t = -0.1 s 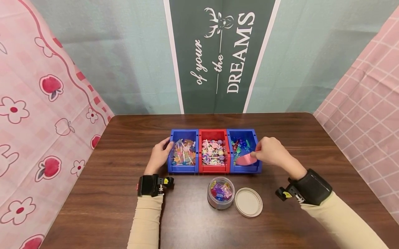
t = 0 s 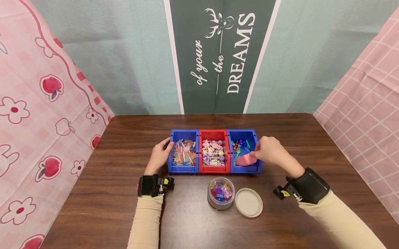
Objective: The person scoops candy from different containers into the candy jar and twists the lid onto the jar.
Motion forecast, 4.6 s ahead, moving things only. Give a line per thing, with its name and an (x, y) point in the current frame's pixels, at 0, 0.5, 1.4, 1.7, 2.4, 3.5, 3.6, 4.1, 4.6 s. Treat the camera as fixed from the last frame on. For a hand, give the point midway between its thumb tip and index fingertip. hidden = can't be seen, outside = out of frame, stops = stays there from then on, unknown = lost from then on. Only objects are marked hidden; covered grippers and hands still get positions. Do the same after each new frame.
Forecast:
right hand: (260, 158) (254, 156) (256, 157) (253, 158) (256, 159) (253, 165) stops

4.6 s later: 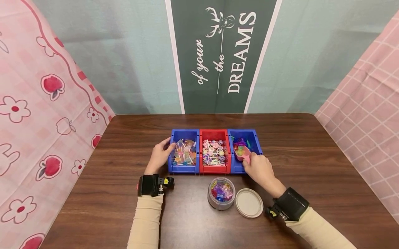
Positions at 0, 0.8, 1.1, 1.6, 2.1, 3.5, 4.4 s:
pink plastic scoop: (244, 154) (246, 154) (246, 154) (247, 153) (248, 153) (252, 165) (248, 186)
right hand: (254, 164) (256, 164) (256, 165) (258, 165) (259, 163) (268, 173) (265, 190)

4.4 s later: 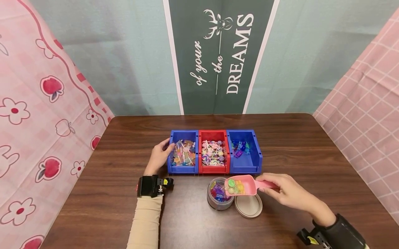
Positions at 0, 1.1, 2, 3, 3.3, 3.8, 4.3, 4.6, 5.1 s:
pink plastic scoop: (247, 185) (246, 183) (246, 183) (249, 178) (250, 167) (253, 157) (249, 159) (248, 158) (245, 155)
right hand: (264, 189) (263, 187) (263, 185) (268, 183) (269, 174) (269, 162) (264, 163) (262, 163) (258, 162)

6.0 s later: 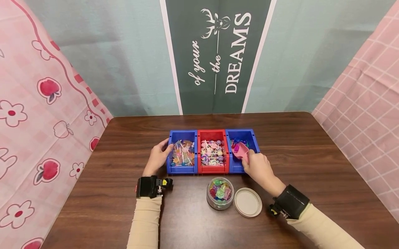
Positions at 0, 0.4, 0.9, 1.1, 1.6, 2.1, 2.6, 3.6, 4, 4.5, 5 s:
pink plastic scoop: (242, 151) (241, 149) (241, 149) (241, 149) (244, 150) (249, 146) (247, 146) (244, 164) (244, 179) (244, 183) (244, 184)
right hand: (252, 160) (250, 158) (250, 158) (251, 158) (254, 159) (260, 158) (260, 158) (260, 171) (260, 185) stops

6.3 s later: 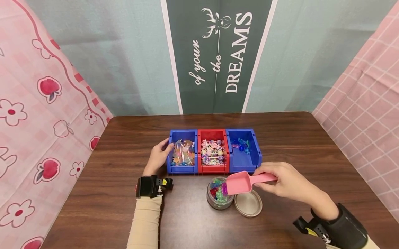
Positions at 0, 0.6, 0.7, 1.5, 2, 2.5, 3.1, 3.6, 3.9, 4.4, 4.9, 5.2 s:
pink plastic scoop: (244, 183) (246, 183) (246, 183) (251, 169) (252, 158) (246, 159) (242, 157) (240, 154) (239, 150) stops
right hand: (261, 186) (265, 187) (265, 187) (269, 175) (266, 163) (260, 166) (253, 165) (250, 162) (247, 161) stops

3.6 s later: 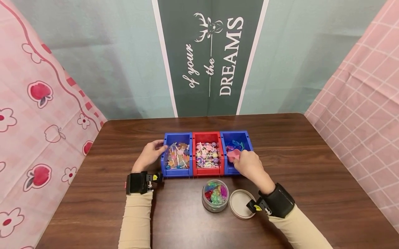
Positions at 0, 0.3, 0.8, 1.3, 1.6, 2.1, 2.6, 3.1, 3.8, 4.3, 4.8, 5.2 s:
pink plastic scoop: (234, 156) (233, 152) (233, 150) (233, 150) (234, 150) (234, 149) (235, 149) (236, 149) (238, 149) (242, 151) (246, 152) (246, 159)
right hand: (244, 164) (241, 162) (239, 163) (239, 162) (239, 162) (240, 160) (243, 160) (245, 159) (249, 159) (253, 162) (259, 162) (260, 169)

